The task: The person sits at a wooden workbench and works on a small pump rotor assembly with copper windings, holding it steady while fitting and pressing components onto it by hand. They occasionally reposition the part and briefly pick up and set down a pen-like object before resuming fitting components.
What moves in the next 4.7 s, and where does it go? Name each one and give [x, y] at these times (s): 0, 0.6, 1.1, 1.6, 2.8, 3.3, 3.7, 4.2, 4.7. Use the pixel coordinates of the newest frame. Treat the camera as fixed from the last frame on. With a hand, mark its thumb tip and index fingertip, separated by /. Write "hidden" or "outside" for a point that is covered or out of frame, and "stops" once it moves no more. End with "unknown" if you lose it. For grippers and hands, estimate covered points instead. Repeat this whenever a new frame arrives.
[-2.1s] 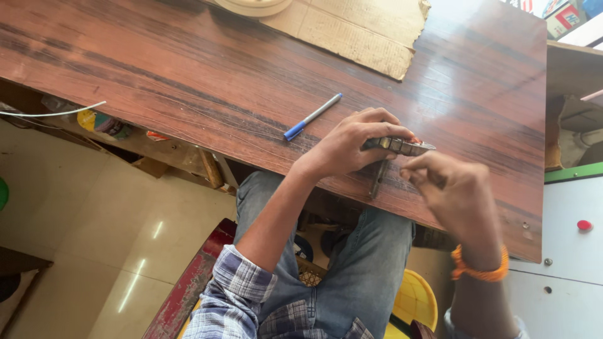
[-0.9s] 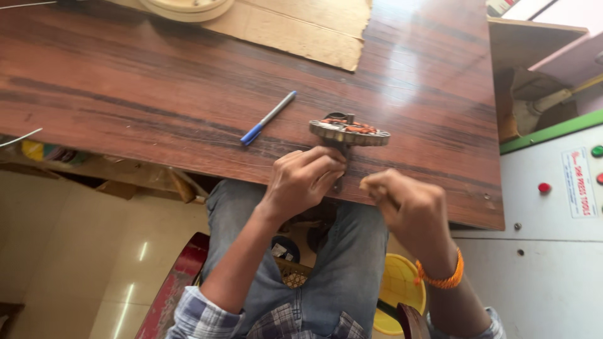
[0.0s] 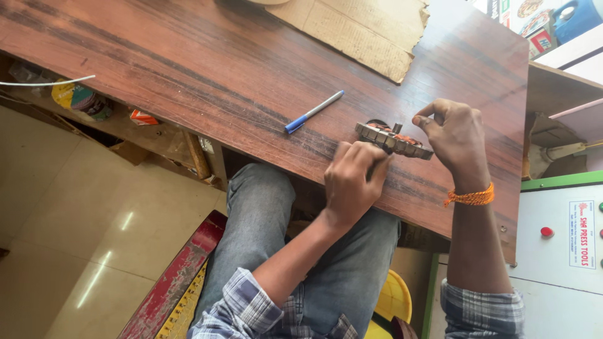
left hand: [392, 156]/[385, 151] [384, 159]/[402, 136] [383, 157]/[401, 134] [379, 155]/[389, 130] [383, 149]/[376, 147] [389, 157]/[405, 129] [384, 161]/[404, 138] [391, 161]/[410, 139] [393, 160]/[410, 139]
right hand: [417, 118]/[419, 115] [419, 160]/[417, 157] [383, 177]/[381, 175] [351, 176]/[345, 172] [404, 122]/[407, 120] [428, 130]/[432, 134] [458, 143]/[450, 149] [414, 179]/[424, 173] [446, 147]/[441, 146]

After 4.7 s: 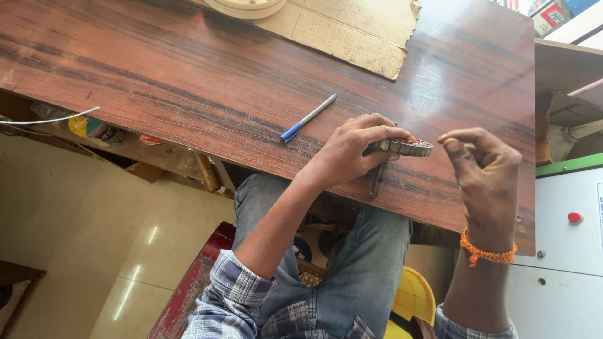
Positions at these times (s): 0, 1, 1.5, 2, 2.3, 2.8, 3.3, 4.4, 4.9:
left hand: [394, 158]/[410, 135] [396, 157]/[412, 136] [394, 156]/[410, 134] [375, 168]/[400, 160] [375, 171]/[372, 166] [382, 162]/[373, 159] [387, 154]/[375, 157] [391, 157]/[417, 133] [382, 150]/[400, 127]
right hand: [447, 140]/[442, 140] [416, 172]/[416, 162] [412, 181]/[407, 170] [393, 184]/[386, 169] [395, 181]/[389, 166] [406, 160]/[411, 158] [401, 122]/[401, 119] [408, 167]/[404, 163] [384, 163]/[379, 159]

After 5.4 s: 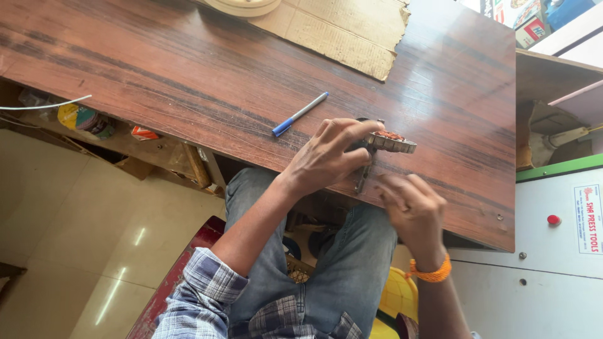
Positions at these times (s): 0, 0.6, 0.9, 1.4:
left hand: [367, 170]/[361, 163] [374, 151]/[367, 149] [379, 153]/[370, 153] [384, 156]/[398, 133]
right hand: [380, 187]/[380, 177] [390, 111]/[393, 106] [399, 113]/[401, 109] [417, 137]/[417, 135]

